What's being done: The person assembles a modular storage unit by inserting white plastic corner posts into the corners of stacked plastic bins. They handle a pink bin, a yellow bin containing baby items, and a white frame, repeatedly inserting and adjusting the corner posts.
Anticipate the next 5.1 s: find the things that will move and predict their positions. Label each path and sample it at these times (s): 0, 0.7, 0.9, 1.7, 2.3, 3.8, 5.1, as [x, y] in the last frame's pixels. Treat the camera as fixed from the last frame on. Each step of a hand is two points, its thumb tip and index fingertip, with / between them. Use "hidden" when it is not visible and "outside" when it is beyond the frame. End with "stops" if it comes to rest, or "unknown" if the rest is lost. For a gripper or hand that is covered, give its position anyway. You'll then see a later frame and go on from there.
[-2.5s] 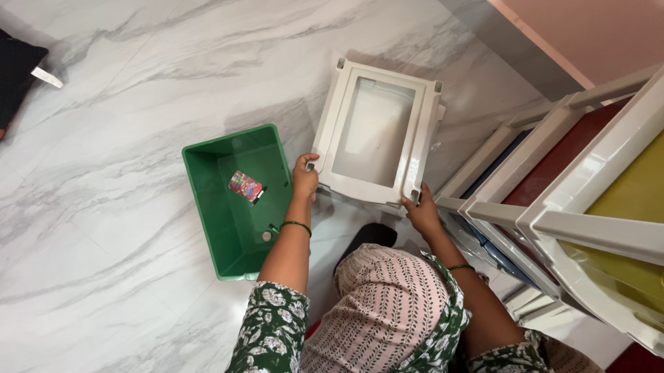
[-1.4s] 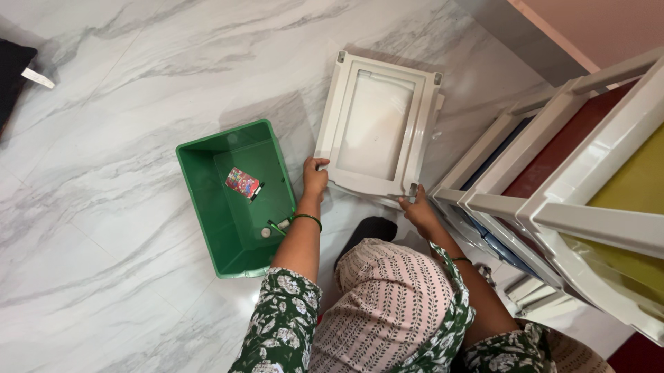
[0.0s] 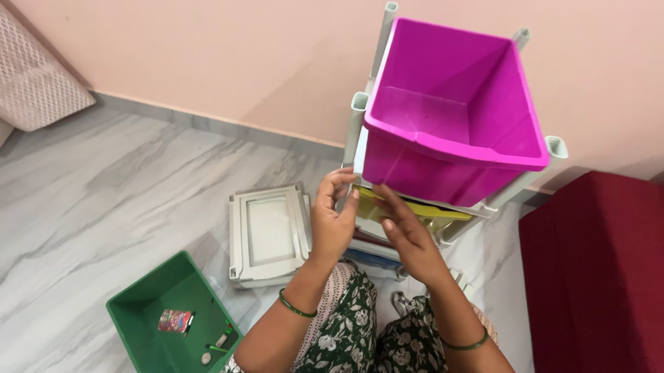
pink plastic bin: [451, 114] [442, 114] [442, 116] [458, 125] [451, 138] [458, 158] [451, 192]
left hand: [356, 192]/[354, 177] [382, 169]/[358, 137] [385, 172]/[360, 141] [397, 174]/[371, 140] [384, 183]/[366, 161] [341, 157]/[363, 136] [348, 204]/[361, 156]
right hand: [383, 223]/[383, 187] [451, 204]/[511, 186] [448, 201]/[506, 179] [455, 204]/[514, 175] [472, 226]/[521, 194] [595, 253]/[536, 233] [619, 306]/[535, 303]

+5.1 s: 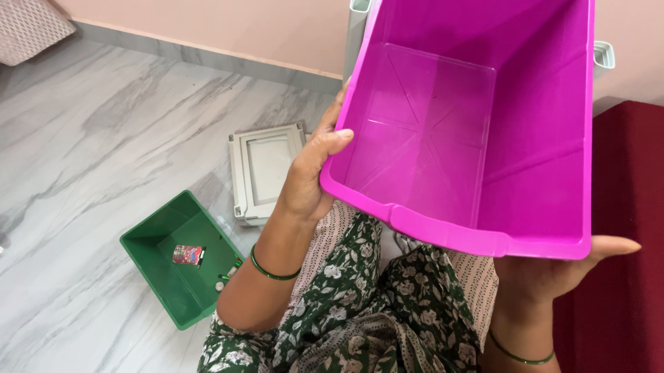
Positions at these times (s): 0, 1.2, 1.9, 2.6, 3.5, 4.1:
pink plastic bin: [462, 124] [459, 246] [372, 295] outside [78, 272] [118, 267]
left hand: [343, 135]/[359, 82] [319, 272]/[335, 186] [239, 357]/[256, 245] [94, 361]/[93, 277] [96, 330]/[81, 295] [132, 324]/[118, 296]
right hand: [631, 246]/[539, 245] [611, 361]/[545, 329] [568, 364]/[504, 333] [324, 276]/[300, 223] [193, 257]/[194, 232] [229, 273]/[205, 248]

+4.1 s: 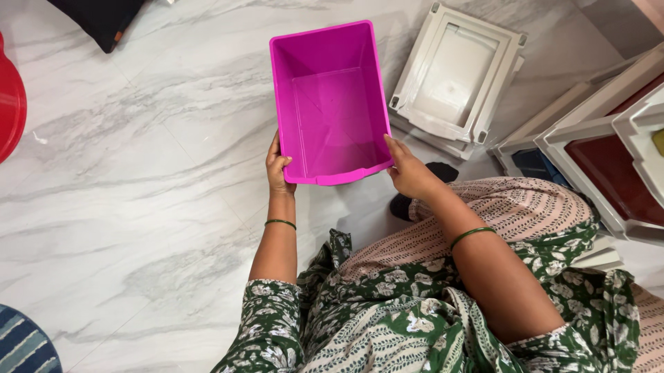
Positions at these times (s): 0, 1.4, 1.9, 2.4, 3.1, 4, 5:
pink plastic bin: [330, 104] [333, 113] [312, 126] stops
left hand: [288, 160]/[284, 126] [304, 146]/[295, 135] [382, 124]/[377, 104] [640, 104]/[663, 63] outside outside outside
right hand: [392, 170]/[386, 132] [382, 174]/[382, 144] [402, 147]/[410, 119] outside outside outside outside

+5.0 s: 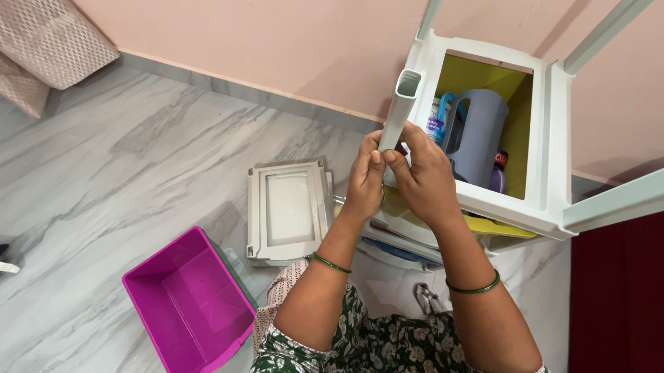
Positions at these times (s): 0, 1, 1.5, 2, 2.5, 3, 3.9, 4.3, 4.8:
white plastic corner post: [396, 116] [395, 119] [399, 113] [398, 121] [413, 134] [490, 174] [533, 262] [475, 269] [456, 272]
left hand: [377, 151]/[395, 136] [376, 154]/[396, 136] [376, 152]/[395, 135] [379, 154]/[404, 135] [388, 156]/[401, 128] [470, 191]/[477, 169] [519, 271]/[521, 263] [465, 286]/[465, 273] [451, 295]/[452, 285]
right hand: [382, 149]/[394, 121] [381, 150]/[394, 119] [388, 143]/[400, 114] [388, 149]/[399, 121] [407, 156]/[406, 122] [491, 202]/[513, 157] [526, 280]/[532, 267] [478, 279]/[481, 279] [456, 289]/[463, 284]

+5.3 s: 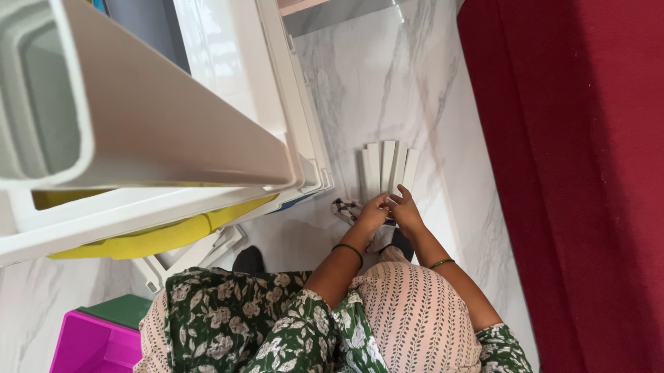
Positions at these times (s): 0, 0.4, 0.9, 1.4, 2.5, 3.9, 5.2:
white plastic corner post: [156, 119] [156, 119] [156, 119] [156, 119] [325, 161] [314, 164] [308, 101]
left hand: [387, 209]/[386, 194] [394, 202]/[395, 186] [406, 182]/[403, 149] [351, 249]/[324, 210] [291, 225]/[275, 160] [303, 234]/[277, 150] [296, 192]/[265, 95]
right hand: [387, 200]/[400, 186] [391, 193]/[401, 177] [400, 166]/[403, 135] [424, 182]/[401, 78] [348, 205]/[312, 123] [314, 211]/[296, 139] [315, 175]/[303, 98]

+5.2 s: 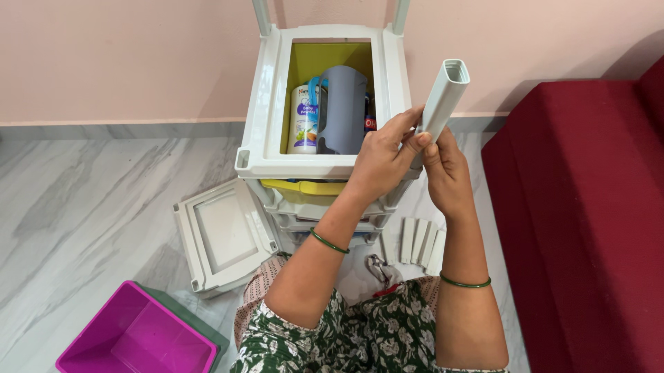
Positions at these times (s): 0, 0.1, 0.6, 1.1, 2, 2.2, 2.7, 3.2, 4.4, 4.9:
white plastic corner post: [438, 109] [438, 107] [436, 118] [477, 131] [449, 202] [419, 227] [407, 248] [406, 245] hidden hidden
left hand: [430, 134]/[423, 105] [429, 132]/[422, 105] [428, 142]/[425, 110] [454, 158]/[458, 121] [443, 220]/[443, 213] [416, 243]/[417, 241] [405, 266]/[408, 260] [409, 268]/[402, 263] [422, 223]/[422, 197] [272, 205]/[239, 189]
right hand: [427, 142]/[423, 119] [427, 142]/[423, 117] [425, 148]/[420, 123] [449, 166]/[461, 129] [444, 227]/[450, 213] [419, 249]/[426, 240] [407, 269]/[411, 264] [408, 269]/[422, 262] [418, 205]/[427, 179] [400, 190]/[405, 175]

